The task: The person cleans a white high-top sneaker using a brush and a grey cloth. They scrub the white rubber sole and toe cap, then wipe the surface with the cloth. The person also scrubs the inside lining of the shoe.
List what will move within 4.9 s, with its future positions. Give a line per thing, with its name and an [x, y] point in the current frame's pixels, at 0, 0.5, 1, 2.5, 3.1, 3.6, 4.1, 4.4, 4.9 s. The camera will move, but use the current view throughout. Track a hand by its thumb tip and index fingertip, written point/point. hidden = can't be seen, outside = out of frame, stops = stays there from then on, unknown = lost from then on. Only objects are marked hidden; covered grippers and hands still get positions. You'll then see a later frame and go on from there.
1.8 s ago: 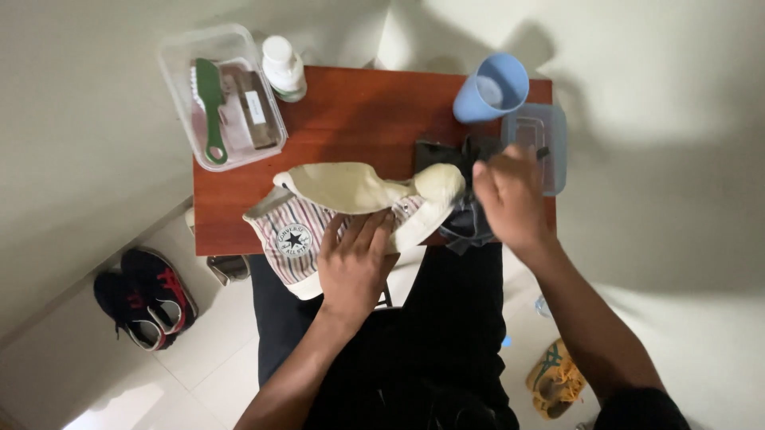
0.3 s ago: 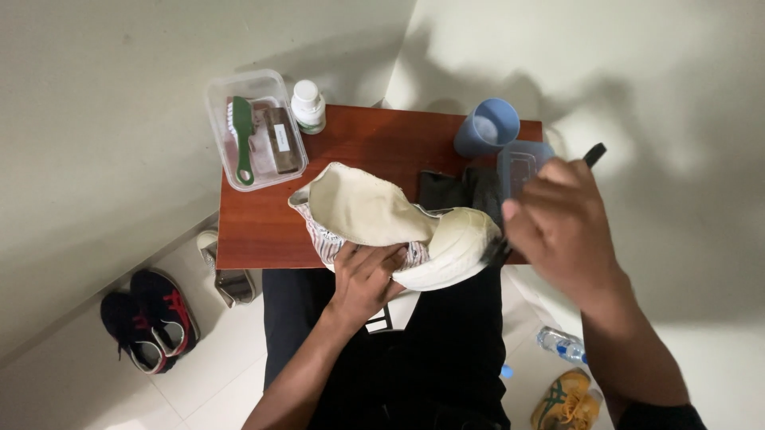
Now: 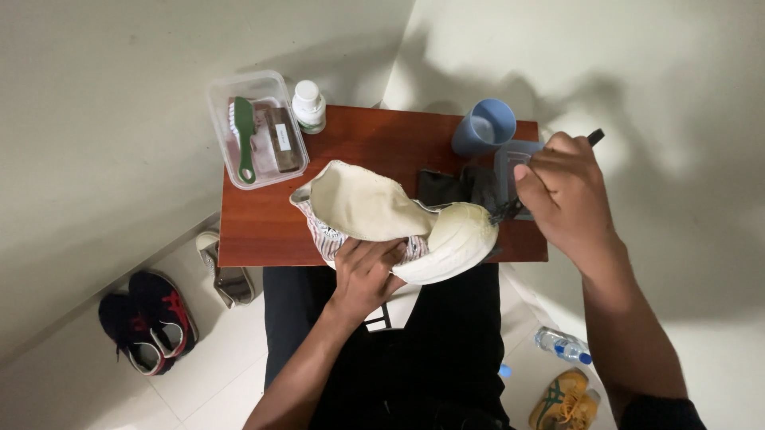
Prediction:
white striped high-top sneaker: [392, 227] [388, 228] [386, 229] [384, 231] [384, 230] [379, 226] [377, 225] stops
black toothbrush: [547, 177] [538, 190] [536, 186] [516, 204] [529, 174] [532, 200] [536, 182] [539, 179] [522, 199]
left hand: [414, 259]/[403, 252] [410, 263]/[397, 255] [407, 260]/[396, 256] [409, 265]/[398, 259] [402, 263]/[390, 260] [399, 274]/[386, 253] [403, 260]/[386, 251] [407, 262]/[387, 249] [398, 271]/[384, 251]
right hand: [520, 161]/[540, 205] [518, 172]/[532, 219] [510, 168]/[533, 218] [468, 213]/[509, 242] [490, 168]/[516, 206] [491, 200]/[519, 228] [508, 166]/[524, 210] [505, 163]/[528, 207] [475, 198]/[511, 232]

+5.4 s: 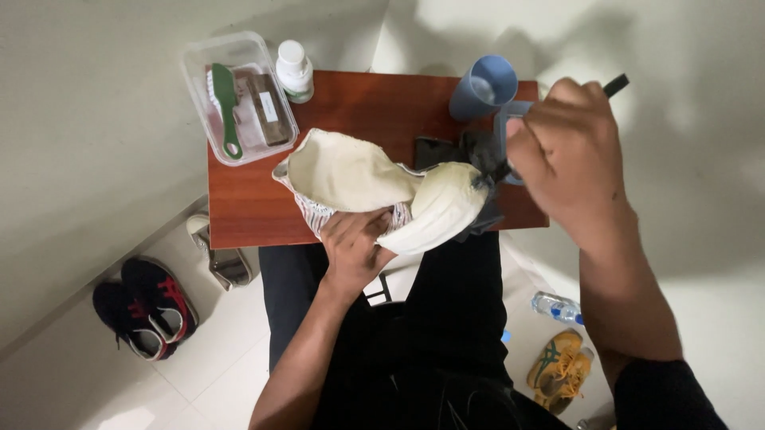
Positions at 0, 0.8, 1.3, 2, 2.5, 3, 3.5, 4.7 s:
black toothbrush: [550, 131] [555, 134] [544, 150] [538, 146] [546, 131] [552, 108] [542, 148] [535, 152]
left hand: [402, 243]/[384, 226] [401, 241]/[385, 221] [400, 233]/[382, 225] [400, 237]/[380, 216] [398, 235]/[378, 213] [407, 244]/[390, 223] [420, 241]/[404, 213] [408, 224]/[385, 212]
right hand: [519, 117]/[550, 160] [523, 124]/[543, 163] [500, 150]/[533, 181] [503, 142]/[528, 170] [504, 130]/[518, 168] [484, 114]/[521, 166] [471, 159]/[500, 206] [491, 147]/[520, 183]

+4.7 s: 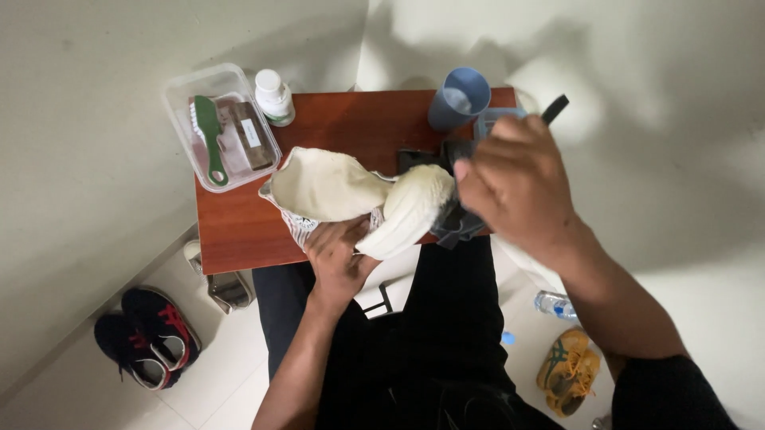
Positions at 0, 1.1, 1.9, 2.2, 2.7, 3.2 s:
white striped high-top sneaker: [356, 205] [355, 202] [358, 186] [356, 185] [333, 197] [328, 195]
black toothbrush: [501, 162] [506, 158] [542, 108] [535, 107] [453, 181] [438, 179]
left hand: [389, 239]/[366, 228] [388, 241]/[364, 217] [402, 219]/[377, 194] [395, 210]/[376, 192] [382, 213]/[362, 192] [379, 201]/[354, 180]
right hand: [457, 160]/[491, 192] [448, 167]/[480, 192] [480, 91]/[497, 131] [473, 101]/[494, 129] [426, 174]/[440, 184] [433, 184]/[433, 169]

